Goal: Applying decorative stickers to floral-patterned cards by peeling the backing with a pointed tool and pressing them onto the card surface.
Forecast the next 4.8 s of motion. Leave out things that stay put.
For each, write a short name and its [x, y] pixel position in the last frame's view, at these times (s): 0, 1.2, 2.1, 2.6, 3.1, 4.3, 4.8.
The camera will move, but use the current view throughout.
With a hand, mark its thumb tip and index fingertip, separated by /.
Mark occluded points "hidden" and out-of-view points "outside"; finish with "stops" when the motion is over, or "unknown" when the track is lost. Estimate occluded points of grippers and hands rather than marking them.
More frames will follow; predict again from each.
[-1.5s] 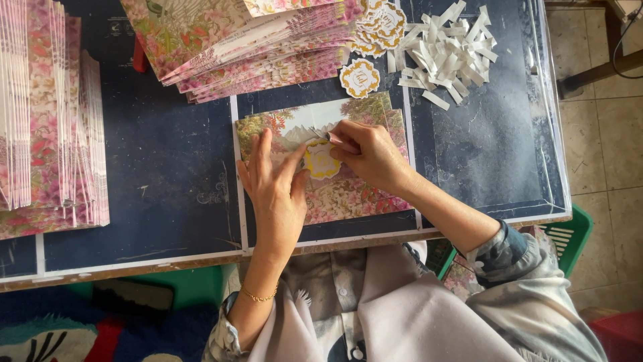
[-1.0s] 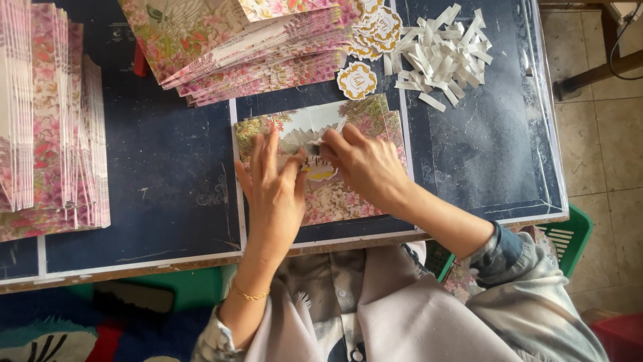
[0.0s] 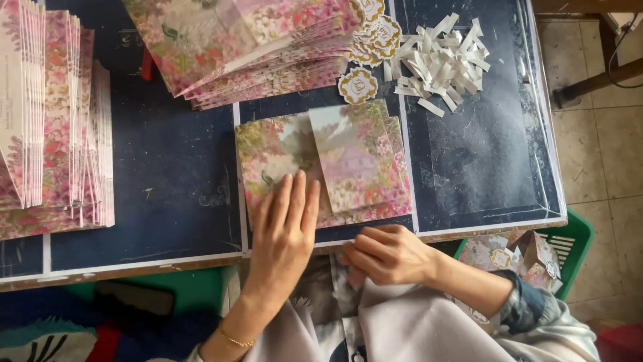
small craft knife: [347, 263] [371, 110] [337, 151] [318, 174] [397, 134] [355, 149] [353, 147]
gold-edged monogram sticker: [358, 85] [346, 105] [329, 140] [326, 143] [370, 147] [330, 159] [332, 160]
left hand: [303, 210]/[315, 181] [320, 153]/[332, 165] [321, 156]/[330, 169] [325, 159]/[333, 172] [278, 169]/[272, 139] [321, 170]/[298, 147] [321, 170]/[297, 148]
right hand: [347, 261]/[349, 252] [367, 106]/[373, 108] [419, 108]/[435, 69] [337, 166]/[335, 162] [383, 146]/[387, 158] [344, 164]/[345, 145] [348, 162]/[348, 149]

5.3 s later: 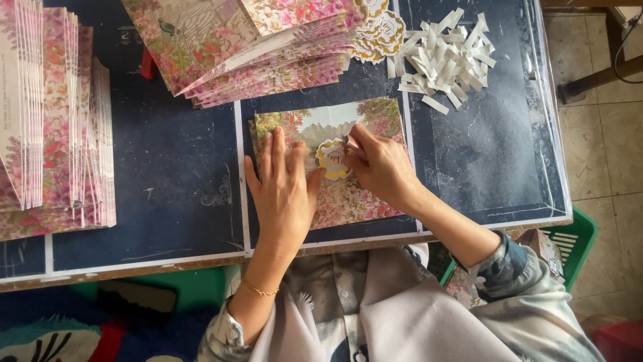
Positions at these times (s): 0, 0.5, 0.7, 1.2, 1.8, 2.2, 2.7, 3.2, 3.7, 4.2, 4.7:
small craft knife: [353, 147] [347, 164] [359, 163] [392, 159] [390, 11] outside [341, 159] [354, 172] [350, 175] [364, 161] [376, 149]
floral folded card: [239, 23] [244, 16] [304, 70] [332, 162] [330, 156] stops
gold-edged monogram sticker: hidden hidden hidden hidden hidden [379, 5] [334, 141] [339, 152] [348, 157] [351, 162] [356, 155]
left hand: [324, 169]/[302, 149] [224, 64]/[241, 26] [293, 138]/[307, 102] [334, 206]/[318, 159] [341, 166]/[341, 161] [338, 166]/[340, 159] [332, 157]/[321, 133] [321, 165]/[323, 128] [331, 179]/[342, 136] [334, 185]/[342, 139] [340, 178]/[326, 129]
right hand: [351, 160]/[351, 151] [350, 165]/[344, 154] [345, 181]/[342, 167] [393, 168]/[385, 147] [382, 31]/[382, 21] [384, 15]/[402, 19] [351, 163]/[349, 147] [368, 178]/[349, 153] [366, 182]/[340, 162] [409, 131]/[389, 110] [374, 140]/[375, 149]

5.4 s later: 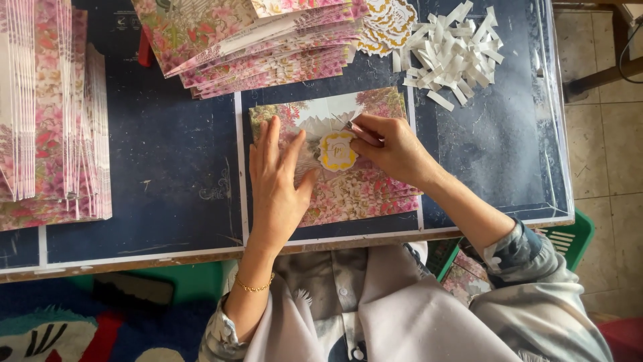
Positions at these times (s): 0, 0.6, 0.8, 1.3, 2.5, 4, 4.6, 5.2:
small craft knife: [362, 133] [356, 131] [354, 130] [328, 146] [392, 148] [392, 154] [360, 171] [343, 187]
floral folded card: [245, 15] [245, 15] [245, 15] [245, 15] [333, 144] [330, 148] [338, 152] [336, 153]
floral folded card: hidden hidden hidden hidden [284, 38] [284, 38] [284, 38] [243, 13]
left hand: [317, 171]/[305, 136] [324, 166]/[313, 141] [324, 165]/[315, 142] [304, 157]/[306, 150] [344, 206]/[325, 150] [251, 174]/[252, 150] [286, 176]/[265, 161] [152, 19]/[156, 47]
right hand: [354, 144]/[355, 143] [352, 143]/[350, 130] [351, 140]/[351, 131] [345, 144]/[337, 142] [390, 161]/[392, 128] [384, 171]/[385, 132] [352, 197]/[358, 140] [341, 202]/[335, 163]

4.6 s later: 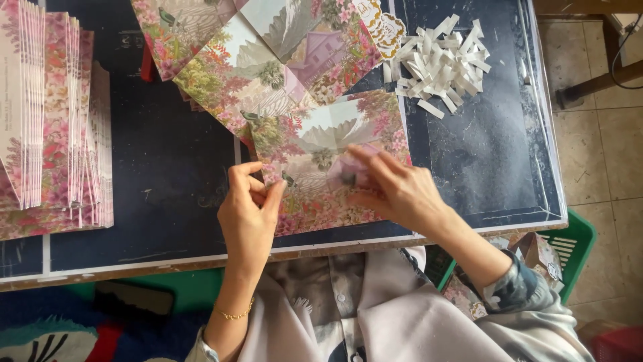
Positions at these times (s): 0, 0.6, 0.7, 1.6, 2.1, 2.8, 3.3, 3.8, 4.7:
small craft knife: [352, 177] [336, 192] [337, 193] hidden hidden [337, 162] [360, 159] [346, 151] hidden
floral folded card: [276, 55] [237, 31] [239, 14] [236, 5] stops
gold-edged monogram sticker: hidden hidden hidden hidden hidden [338, 136] [328, 140] stops
left hand: [281, 183]/[260, 169] [153, 38]/[156, 63] [147, 7]/[138, 38] [340, 164]/[331, 133] [343, 169]/[338, 137] [321, 149]/[332, 155] [320, 156]/[314, 145] [335, 161]/[346, 172] [327, 161]/[343, 173]
right hand: [345, 202]/[349, 148] [335, 208]/[328, 170] [336, 209]/[328, 171] [368, 7]/[379, 2] [375, 35]/[393, 28] [351, 141]/[358, 151] [362, 170]/[351, 145] [345, 163]/[336, 121] [428, 109]/[442, 74]

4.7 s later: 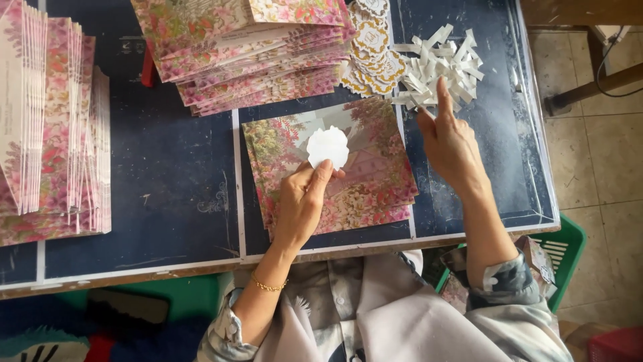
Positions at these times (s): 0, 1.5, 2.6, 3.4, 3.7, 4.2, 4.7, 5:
small craft knife: hidden [361, 149] [355, 149] hidden hidden [394, 51] [422, 16] [364, 141]
floral folded card: [244, 15] [244, 15] [244, 15] [248, 5] [325, 146] [328, 163] stops
gold-edged monogram sticker: [328, 148] [338, 161] [335, 161] [335, 159] hidden hidden hidden hidden
gold-edged monogram sticker: hidden hidden hidden hidden hidden hidden [385, 36] [341, 164]
left hand: [329, 166]/[344, 178] [323, 174]/[314, 145] [326, 171]/[319, 146] [219, 16]/outside [311, 177]/[318, 139] [345, 170]/[336, 169] [339, 161]/[334, 163] [341, 161]/[342, 138]
right hand: [426, 116]/[439, 82] [350, 162]/[351, 154] [350, 162]/[349, 146] [339, 182]/[340, 160] [368, 249]/[367, 228] [392, 61]/[409, 76] [396, 38]/[412, 35] [345, 153]/[345, 151]

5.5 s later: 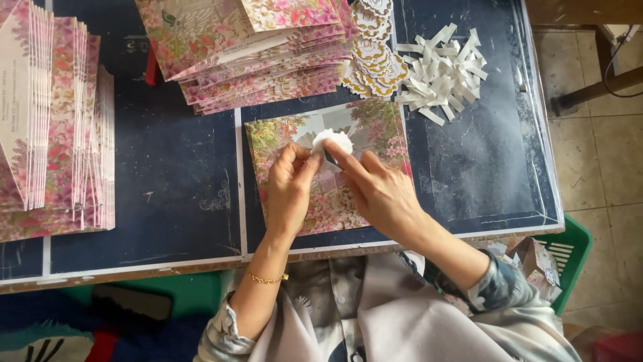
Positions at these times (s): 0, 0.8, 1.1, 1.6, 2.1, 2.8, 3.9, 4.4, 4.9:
small craft knife: [333, 160] hidden hidden [328, 175] [360, 137] [353, 145] [329, 180] [366, 147] [400, 117]
floral folded card: [243, 20] [243, 20] [243, 20] [243, 20] [243, 20] [243, 20] [248, 20] [319, 156] [326, 164]
gold-edged monogram sticker: [332, 149] [335, 150] [334, 148] [334, 150] [337, 158] [332, 163] [331, 160] hidden hidden
left hand: [319, 156]/[319, 164] [320, 157]/[320, 170] [326, 155]/[324, 168] [320, 160]/[322, 172] [311, 177]/[304, 135] [319, 174]/[309, 139] [251, 39]/outside [298, 188]/[315, 152] [358, 195]/[336, 166]
right hand: [345, 174]/[326, 142] [424, 114]/[424, 81] [358, 167]/[334, 143] [330, 182]/[340, 161] [350, 153]/[359, 150] [347, 157]/[353, 150] [339, 181]/[337, 160] [353, 244]/[353, 240] [394, 131]/[396, 112]

